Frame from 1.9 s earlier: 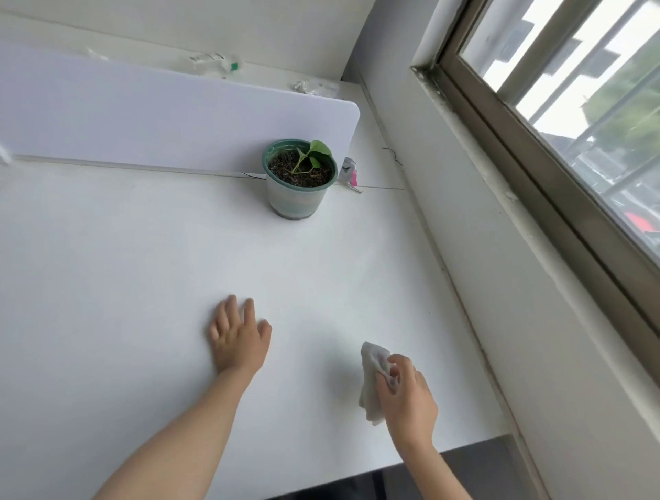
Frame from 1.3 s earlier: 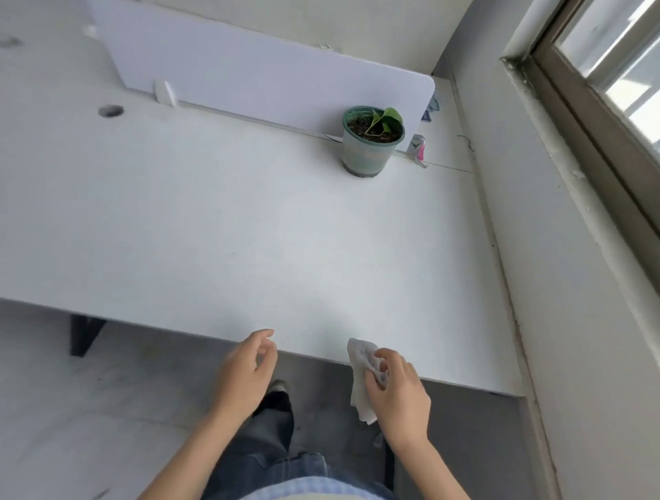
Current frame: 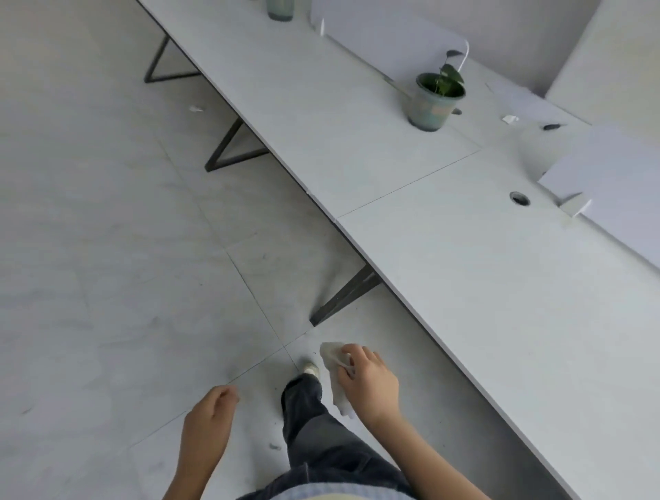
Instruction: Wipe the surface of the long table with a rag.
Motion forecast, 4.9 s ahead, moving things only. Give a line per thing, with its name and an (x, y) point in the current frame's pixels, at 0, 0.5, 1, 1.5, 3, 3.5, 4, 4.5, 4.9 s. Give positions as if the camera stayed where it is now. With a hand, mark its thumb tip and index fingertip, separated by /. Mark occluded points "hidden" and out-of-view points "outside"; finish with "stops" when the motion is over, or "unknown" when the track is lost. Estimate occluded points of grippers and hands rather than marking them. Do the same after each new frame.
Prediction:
gray rag: (337, 373) (305, 237) (264, 150) (315, 135) (396, 104) (373, 134) (393, 133) (354, 126) (323, 133)
left hand: (236, 393)/(244, 396) (238, 253)/(245, 250) (210, 142)/(215, 146) (269, 121)/(273, 126) (338, 121)/(340, 114) (338, 121)/(340, 114) (338, 122)/(338, 121) (337, 117)/(336, 125) (318, 97)/(322, 100)
right hand: (346, 357)/(343, 344) (309, 224)/(307, 219) (267, 145)/(271, 150) (318, 132)/(321, 136) (384, 104)/(392, 106) (363, 135)/(361, 138) (376, 131)/(380, 137) (350, 132)/(355, 125) (323, 142)/(330, 127)

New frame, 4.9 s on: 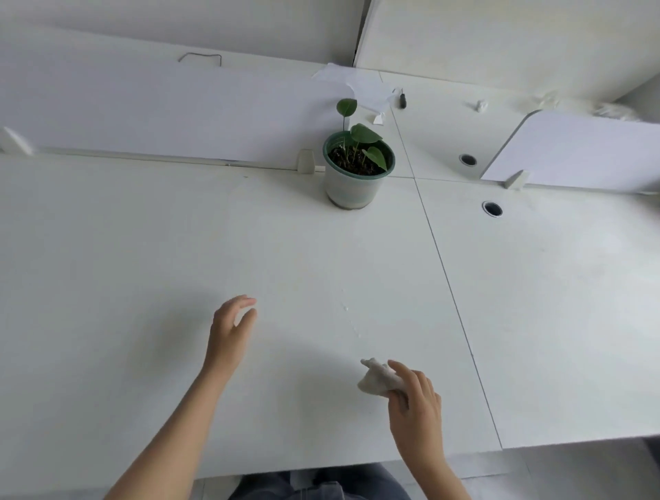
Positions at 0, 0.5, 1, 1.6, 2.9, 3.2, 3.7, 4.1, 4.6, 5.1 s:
gray rag: (379, 379) (377, 313) (284, 378) outside outside outside outside outside outside outside
left hand: (256, 310)/(259, 302) outside outside outside outside outside outside outside outside outside
right hand: (396, 391)/(383, 363) (396, 326)/(388, 308) (299, 387)/(288, 369) outside outside outside outside outside outside outside

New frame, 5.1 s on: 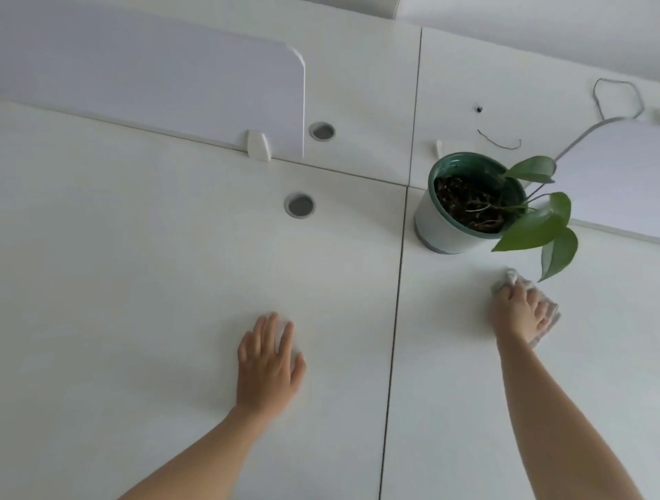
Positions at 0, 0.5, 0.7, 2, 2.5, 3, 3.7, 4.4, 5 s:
gray rag: (526, 301) (379, 226) (369, 233) (322, 361) outside outside outside outside outside
left hand: (295, 354)/(287, 327) (295, 354)/(286, 324) (296, 352)/(286, 321) (241, 394)/(230, 371) outside outside outside outside outside
right hand: (506, 288)/(515, 279) (361, 231)/(365, 214) (346, 242)/(349, 228) (316, 366)/(300, 352) outside outside outside outside outside

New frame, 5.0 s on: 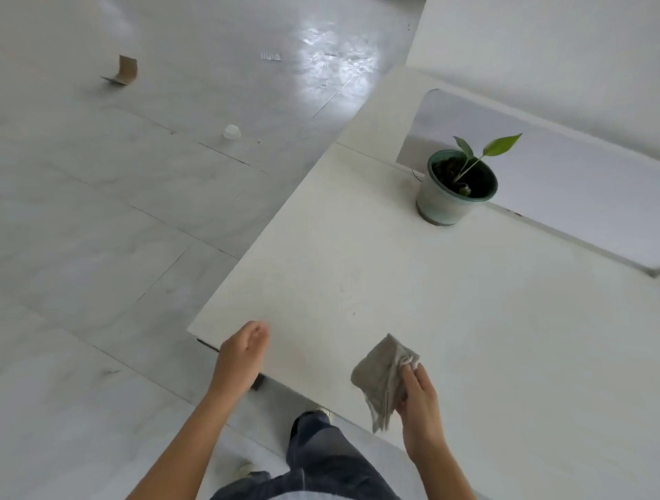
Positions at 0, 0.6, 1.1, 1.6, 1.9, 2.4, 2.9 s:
gray rag: (383, 378) (349, 278) (504, 260) (393, 190) (383, 216) (487, 252) (404, 270)
left hand: (271, 328)/(274, 333) (311, 262)/(301, 263) (333, 250)/(324, 239) (334, 249)/(326, 232) (334, 248)/(325, 232) (334, 248)/(324, 238) (337, 251)/(325, 251)
right hand: (401, 365)/(387, 358) (341, 297)/(331, 294) (489, 250)/(493, 246) (384, 188)/(386, 185) (373, 225)/(370, 220) (472, 243)/(478, 242) (399, 268)/(392, 271)

